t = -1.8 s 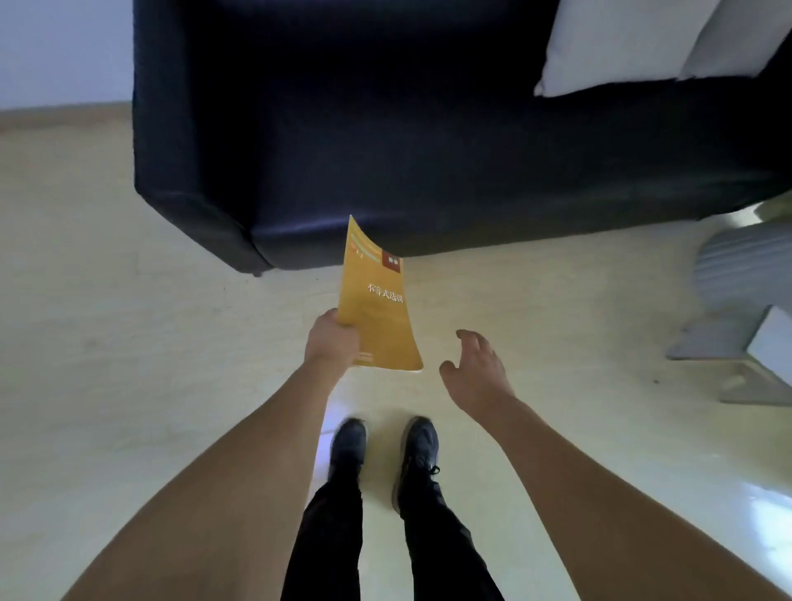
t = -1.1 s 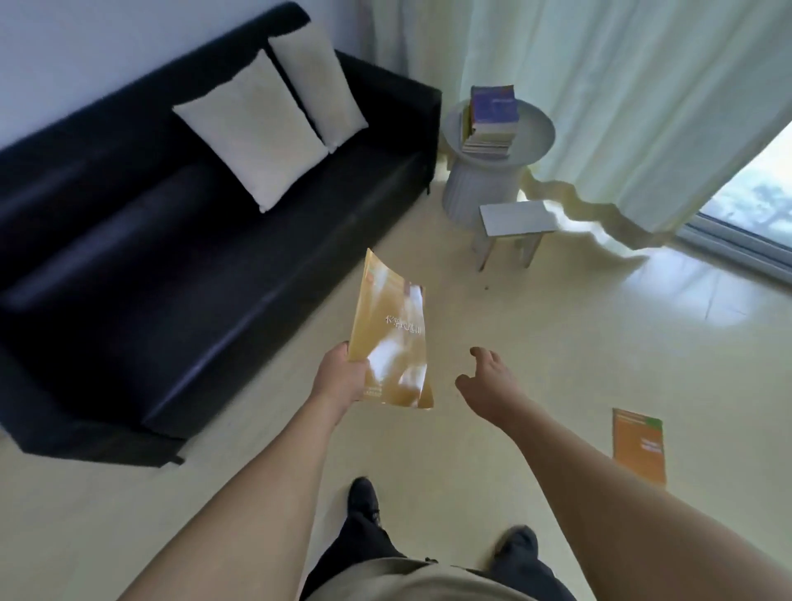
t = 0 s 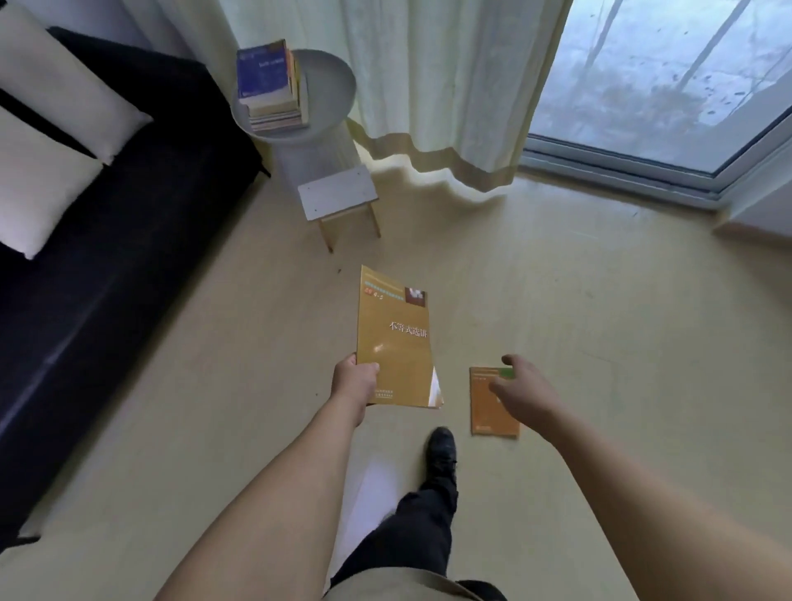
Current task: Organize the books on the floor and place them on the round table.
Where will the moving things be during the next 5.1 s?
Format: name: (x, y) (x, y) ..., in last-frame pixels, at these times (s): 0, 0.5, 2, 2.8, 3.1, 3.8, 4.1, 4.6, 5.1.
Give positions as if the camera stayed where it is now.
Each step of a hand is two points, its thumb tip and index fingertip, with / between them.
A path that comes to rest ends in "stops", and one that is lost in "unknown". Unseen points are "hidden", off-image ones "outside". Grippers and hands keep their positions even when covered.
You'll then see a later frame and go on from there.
mustard yellow book: (396, 341) (510, 327) (518, 322) (411, 149) (358, 106) (253, 64) (224, 44) (226, 15) (263, 65)
orange book: (493, 401) (493, 401) (530, 368) (447, 201) (391, 154) hidden hidden hidden hidden
left hand: (375, 374)/(383, 364) (493, 348)/(501, 342) (497, 323)/(497, 315) (383, 165)/(386, 168) (327, 141)/(337, 135) (228, 80)/(240, 73) (201, 51)/(210, 46) (205, 18)/outside (243, 75)/(246, 62)
right hand: (496, 384)/(504, 359) (581, 352)/(578, 343) (533, 323)/(526, 320) (466, 148)/(452, 154) (411, 105)/(397, 111) (292, 62)/(282, 67) (257, 46)/(253, 50) (256, 24)/(254, 33) (285, 72)/(289, 75)

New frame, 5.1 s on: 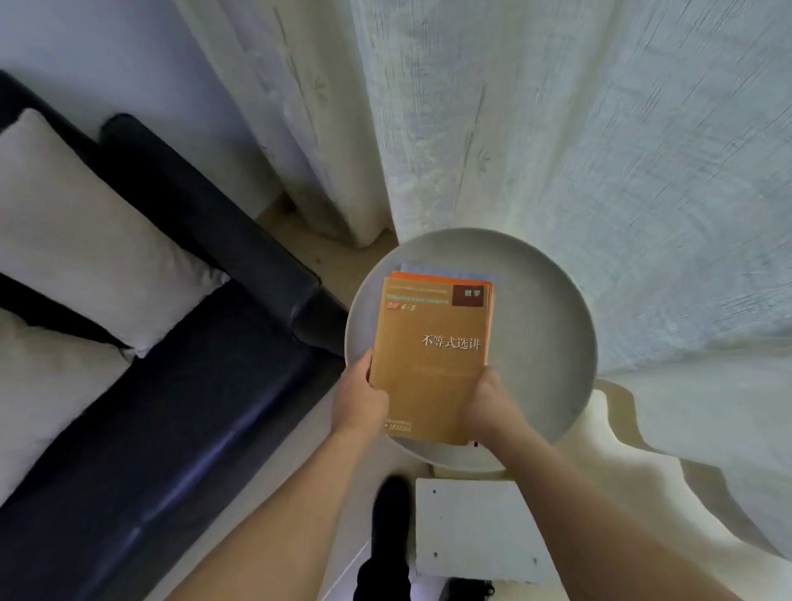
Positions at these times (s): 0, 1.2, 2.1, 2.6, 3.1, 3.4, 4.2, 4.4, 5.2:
mustard yellow book: (429, 359) (431, 351) (433, 348) (425, 342) (473, 304) (518, 252) (510, 217) (440, 328) (429, 345)
left hand: (381, 382)/(396, 350) (397, 416)/(388, 344) (395, 376)/(370, 366) (376, 365)/(384, 364) (371, 374)/(409, 359) (384, 390)/(434, 349) (365, 304)/(397, 268) (351, 381)/(362, 338) (379, 368)/(381, 349)
right hand: (474, 399)/(476, 382) (460, 428)/(457, 354) (454, 402)/(479, 363) (484, 386)/(498, 369) (615, 418)/(572, 368) (717, 400)/(683, 339) (647, 367)/(592, 320) (533, 390)/(501, 373) (482, 378)/(481, 358)

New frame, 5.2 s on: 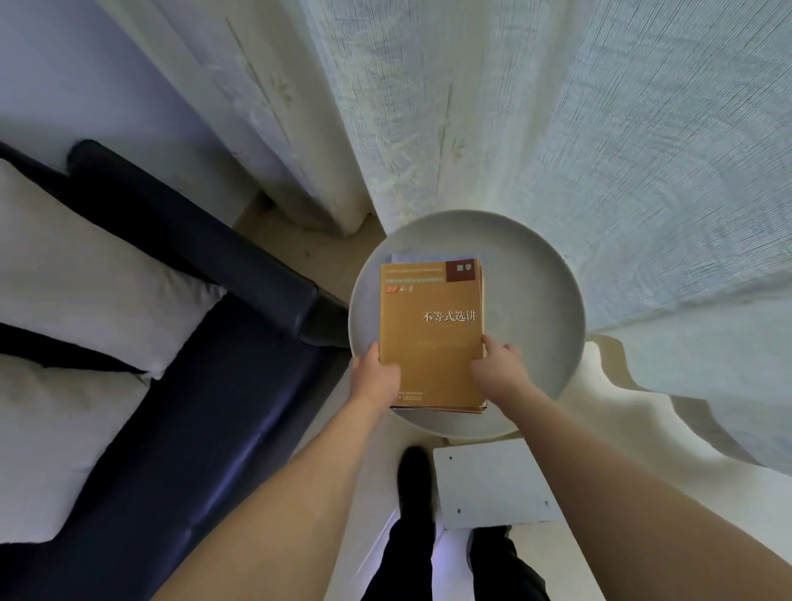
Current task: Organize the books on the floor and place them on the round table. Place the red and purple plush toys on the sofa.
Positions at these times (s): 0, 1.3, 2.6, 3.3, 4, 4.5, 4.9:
left hand: (389, 365)/(387, 345) outside/(470, 520) unknown
right hand: (486, 363)/(482, 341) outside unknown

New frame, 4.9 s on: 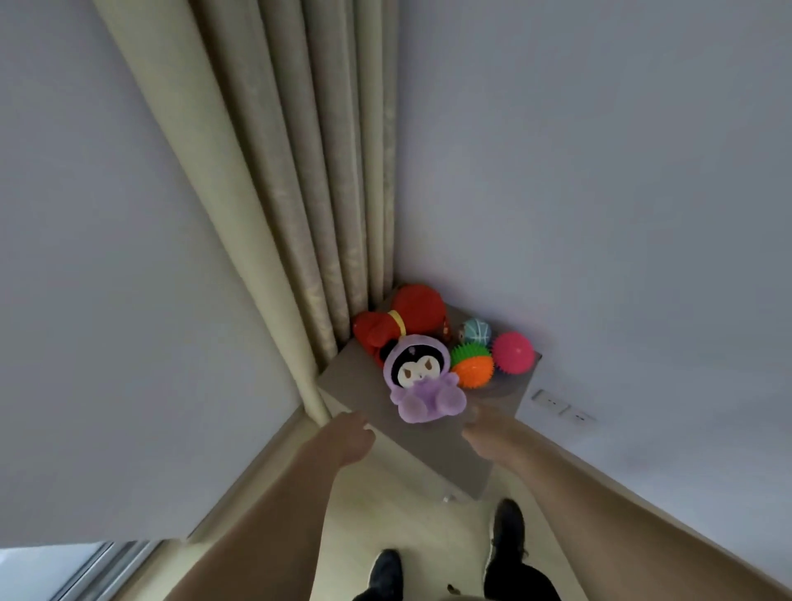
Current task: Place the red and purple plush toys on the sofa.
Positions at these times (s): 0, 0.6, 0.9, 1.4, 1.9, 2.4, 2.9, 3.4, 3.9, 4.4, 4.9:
red plush dog: (400, 318) (400, 318) (400, 318) (389, 323) (364, 385) (320, 586) hidden hidden hidden hidden hidden
purple plush doll: (422, 379) (422, 379) (422, 379) (422, 376) (419, 338) (344, 409) outside hidden hidden hidden hidden
left hand: (366, 428)/(362, 422) (389, 362)/(374, 355) (384, 338)/(370, 325) (376, 335)/(364, 330) (354, 383)/(355, 400) outside unknown

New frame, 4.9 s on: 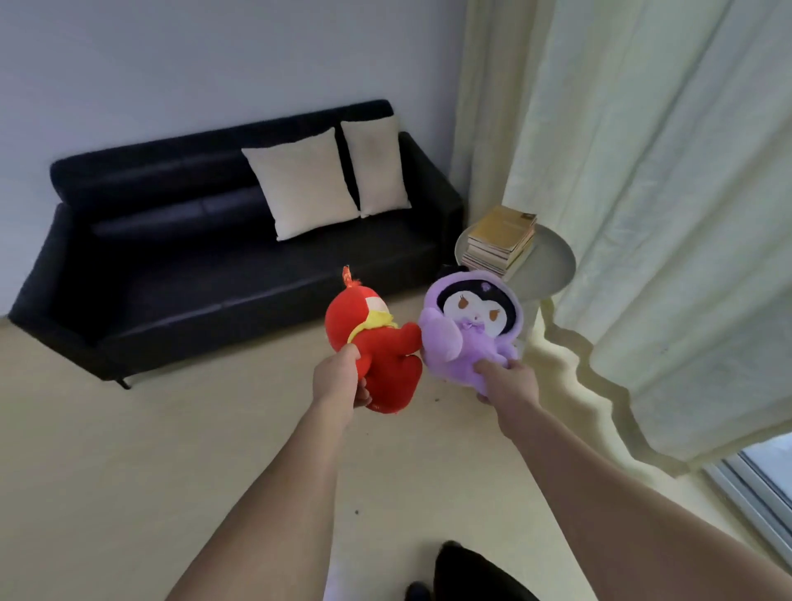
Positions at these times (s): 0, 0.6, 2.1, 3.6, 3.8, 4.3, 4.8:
red plush dog: (374, 346) (274, 225) (163, 169) (200, 219) (202, 219) (204, 220) (196, 212)
purple plush doll: (470, 330) (338, 210) (206, 174) (248, 225) (248, 222) (240, 217) (231, 212)
left hand: (356, 353)/(365, 366) (259, 231)/(264, 240) (139, 190)/(157, 194) (204, 224)/(204, 226) (207, 225)/(205, 226) (204, 226)/(200, 233) (166, 185)/(166, 185)
right hand: (478, 365)/(484, 356) (338, 226)/(351, 227) (208, 184)/(213, 188) (255, 228)/(268, 226) (257, 224)/(265, 225) (246, 225)/(265, 222) (186, 186)/(204, 182)

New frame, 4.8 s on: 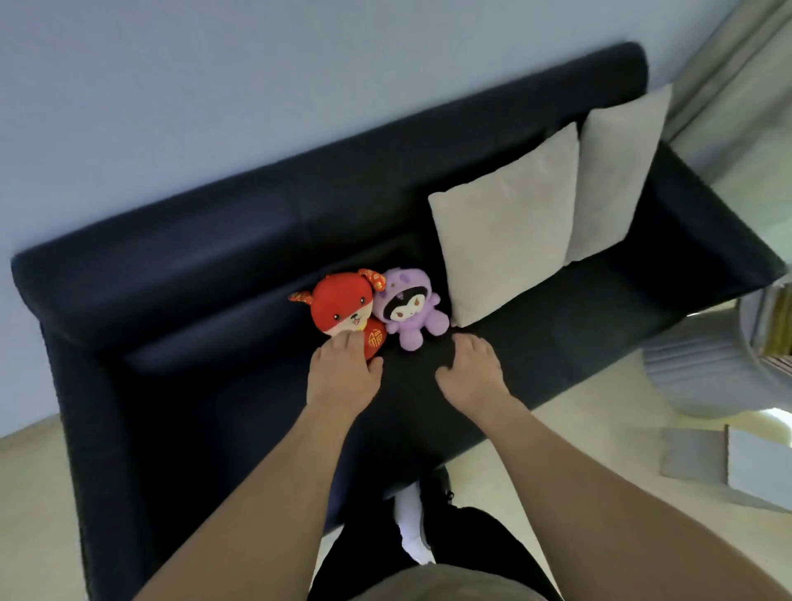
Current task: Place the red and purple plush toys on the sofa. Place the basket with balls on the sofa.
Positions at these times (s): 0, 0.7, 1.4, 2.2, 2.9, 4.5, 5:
left hand: (378, 355)/(361, 340) (682, 459)/(680, 410) outside outside unknown
right hand: (440, 368)/(454, 336) (744, 548)/(763, 505) outside outside unknown

